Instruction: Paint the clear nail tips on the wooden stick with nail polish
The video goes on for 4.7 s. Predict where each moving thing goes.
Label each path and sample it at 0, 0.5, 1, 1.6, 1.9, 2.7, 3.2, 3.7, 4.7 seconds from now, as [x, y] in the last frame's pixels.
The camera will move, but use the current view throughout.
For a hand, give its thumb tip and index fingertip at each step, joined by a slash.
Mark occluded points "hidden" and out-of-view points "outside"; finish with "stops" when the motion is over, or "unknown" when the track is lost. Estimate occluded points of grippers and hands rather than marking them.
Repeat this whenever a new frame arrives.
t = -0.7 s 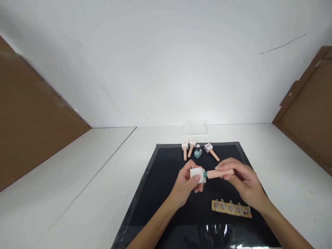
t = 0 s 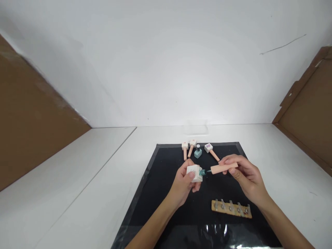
pink nail polish brush cap: [224, 167] [219, 170] [223, 168] [220, 173] [221, 173] [219, 171] [222, 168] [222, 168] [223, 172]
left hand: [196, 171]/[194, 173] [198, 170]/[197, 173] [194, 167]/[192, 171] [199, 175]/[198, 173] [198, 176]/[197, 174] [197, 173]/[198, 172] [193, 172]/[194, 173] [196, 168]/[193, 171] [188, 165]/[196, 176]
right hand: [231, 167]/[225, 166] [231, 172]/[227, 181] [233, 170]/[236, 183] [231, 173]/[231, 184] [232, 172]/[232, 181] [228, 169]/[228, 178] [231, 167]/[231, 174] [233, 169]/[232, 177] [234, 175]/[231, 178]

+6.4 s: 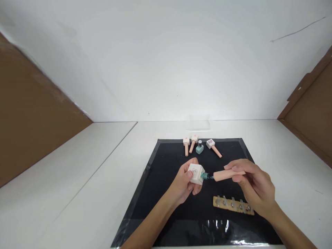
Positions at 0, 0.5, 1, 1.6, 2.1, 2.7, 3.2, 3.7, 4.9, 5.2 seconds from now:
white square nail polish bottle with teal neck: [197, 174] [197, 178] [196, 178] [204, 170] [209, 179] stops
pink nail polish brush cap: [228, 174] [228, 173] [226, 171] [232, 164] [236, 157] [239, 156] [241, 159] [244, 147] [235, 153] [239, 176]
wooden stick with clear nail tips: [233, 205] [233, 205] [233, 205] [233, 205] [233, 205] [233, 205] [236, 209] [221, 184] [216, 200] [216, 205]
left hand: [191, 171]/[194, 175] [193, 176]/[195, 177] [189, 179]/[196, 177] [211, 175]/[206, 168] [211, 187]/[210, 178] [209, 230]/[212, 209] [219, 217]/[221, 200] [217, 186]/[207, 180] [209, 187]/[206, 187] [211, 195]/[208, 192]
right hand: [236, 175]/[231, 175] [233, 167]/[230, 168] [228, 159]/[227, 169] [237, 152]/[234, 161] [242, 147]/[239, 155] [245, 146]/[242, 154] [249, 146]/[243, 154] [250, 142]/[250, 150] [242, 147]/[237, 150] [253, 170]/[239, 173]

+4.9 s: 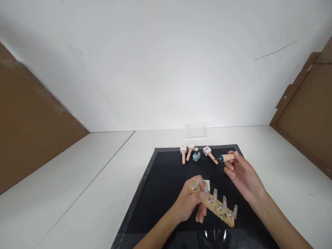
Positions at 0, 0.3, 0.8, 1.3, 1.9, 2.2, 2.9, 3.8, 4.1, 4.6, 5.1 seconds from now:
pink nail polish brush cap: [228, 158] [230, 177] [225, 186] [228, 187] [230, 184] [226, 186] [229, 183] [236, 173] [234, 182] [229, 191] [234, 188]
wooden stick with clear nail tips: [213, 204] [213, 209] [215, 211] [214, 211] [215, 212] [217, 213] [216, 214] [218, 216] [215, 221] stops
left hand: [205, 191]/[203, 191] [207, 199]/[205, 197] [209, 200]/[208, 197] [209, 201]/[208, 197] [214, 206]/[209, 201] [218, 211]/[211, 203] [216, 215]/[209, 206] [209, 210]/[207, 206] [205, 208]/[207, 204] [208, 207]/[209, 200] [206, 206]/[208, 201]
right hand: [233, 151]/[230, 155] [241, 171]/[230, 175] [234, 188]/[222, 189] [239, 184]/[226, 186] [239, 183]/[227, 186] [232, 184]/[224, 189] [235, 181]/[226, 185] [240, 168]/[241, 174] [236, 183]/[233, 188] [229, 197]/[225, 203] [234, 194]/[229, 200]

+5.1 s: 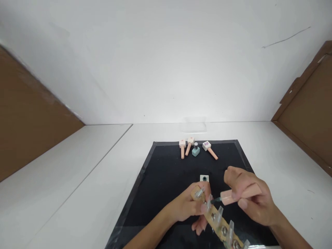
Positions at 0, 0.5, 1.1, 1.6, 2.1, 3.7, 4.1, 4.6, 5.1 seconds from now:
pink nail polish brush cap: [239, 194] [235, 194] [237, 204] [235, 203] [228, 208] [228, 190] [242, 187] [238, 194] [238, 197]
wooden stick with clear nail tips: [215, 220] [214, 223] [215, 230] [207, 228] [206, 228] hidden [219, 218] [220, 205] [219, 204]
left hand: [206, 208]/[207, 201] [204, 210]/[205, 205] [204, 224]/[204, 214] [200, 220]/[197, 210] [199, 216]/[198, 208] unknown
right hand: [239, 201]/[232, 207] [232, 198]/[228, 207] [241, 215]/[232, 215] [237, 217]/[226, 207] [231, 221]/[220, 213] [227, 194]/[220, 195] [241, 187]/[237, 193] [222, 193]/[237, 201] [224, 199]/[237, 203]

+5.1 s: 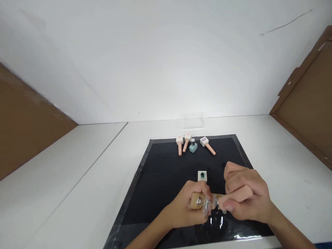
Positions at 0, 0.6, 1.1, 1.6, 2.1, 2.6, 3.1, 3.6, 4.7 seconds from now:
pink nail polish brush cap: [236, 197] [234, 197] [237, 198] [236, 198] [236, 197] [239, 195] [239, 191] [237, 183] [231, 165]
wooden stick with clear nail tips: [216, 202] [217, 199] [217, 199] [218, 198] [218, 200] [219, 201] [218, 204] [216, 215] [217, 194]
left hand: [214, 217]/[206, 207] [213, 213]/[205, 206] [212, 211]/[206, 204] [212, 210]/[207, 204] [212, 211]/[207, 205] [214, 213]/[207, 207] [212, 214]/[207, 206] [209, 211]/[204, 203] [213, 203]/[211, 183]
right hand: [219, 201]/[234, 204] [217, 192]/[235, 205] [220, 192]/[240, 205] [219, 192]/[238, 206] [220, 192]/[241, 205] [220, 190]/[240, 204] [222, 189]/[237, 199] [229, 180]/[233, 186] [228, 173]/[229, 167]

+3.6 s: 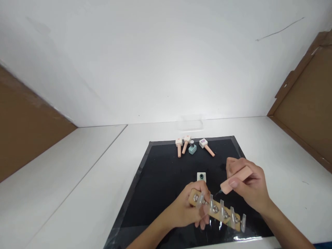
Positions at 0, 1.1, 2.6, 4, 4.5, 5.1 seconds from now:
white square nail polish bottle with teal neck: [201, 178] [201, 178] [201, 178] [200, 173] [195, 167] [191, 162]
pink nail polish brush cap: [236, 179] [230, 163] [249, 172] [224, 166] [226, 164] [221, 168]
wooden stick with clear nail tips: [216, 210] [216, 188] [228, 211] [225, 212] stops
left hand: [209, 208]/[205, 202] [213, 200]/[211, 182] [206, 210]/[209, 206] [201, 181]/[201, 174] [200, 170]/[197, 166] [190, 161]/[196, 157]
right hand: [227, 177]/[232, 183] [227, 171]/[228, 166] [242, 174]/[244, 175] [218, 164]/[217, 169] [222, 160]/[220, 164] [220, 168]/[211, 165]

